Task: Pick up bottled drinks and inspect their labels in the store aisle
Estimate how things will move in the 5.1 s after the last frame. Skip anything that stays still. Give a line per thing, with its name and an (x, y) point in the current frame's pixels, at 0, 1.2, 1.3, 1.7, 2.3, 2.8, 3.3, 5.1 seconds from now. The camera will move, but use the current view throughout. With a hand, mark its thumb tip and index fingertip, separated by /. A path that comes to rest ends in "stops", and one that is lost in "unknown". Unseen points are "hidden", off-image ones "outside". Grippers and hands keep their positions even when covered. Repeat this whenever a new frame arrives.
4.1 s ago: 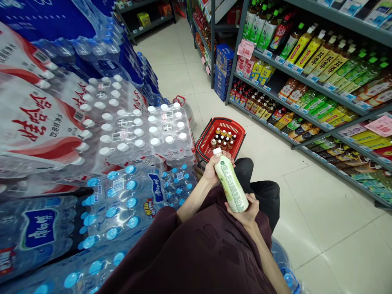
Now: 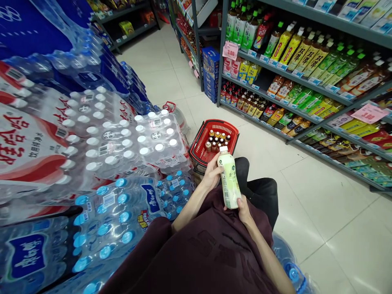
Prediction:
pale green drink bottle: (229, 178) (231, 177) (230, 177) (234, 180) (231, 177) (236, 182) (242, 183) outside
left hand: (225, 168)/(226, 152) (224, 160)/(224, 155) (225, 159)/(225, 155) (228, 160)/(227, 156) (225, 159)/(223, 159) (240, 174)/(241, 171) (251, 172)/(247, 175) outside
right hand: (238, 198)/(226, 203) (229, 195)/(234, 183) (230, 195)/(234, 183) (237, 195)/(233, 186) (228, 195)/(235, 182) (233, 193)/(237, 181) (233, 194)/(237, 182) unknown

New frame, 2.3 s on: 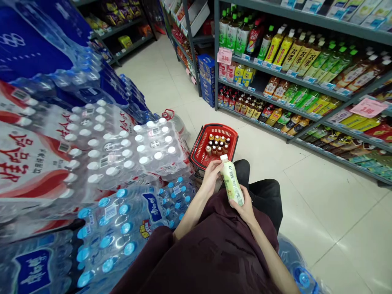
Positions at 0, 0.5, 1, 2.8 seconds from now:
pale green drink bottle: (232, 181) (237, 186) (243, 186) outside
left hand: (224, 163)/(222, 163) (240, 178)/(241, 175) (251, 175)/(247, 178) outside

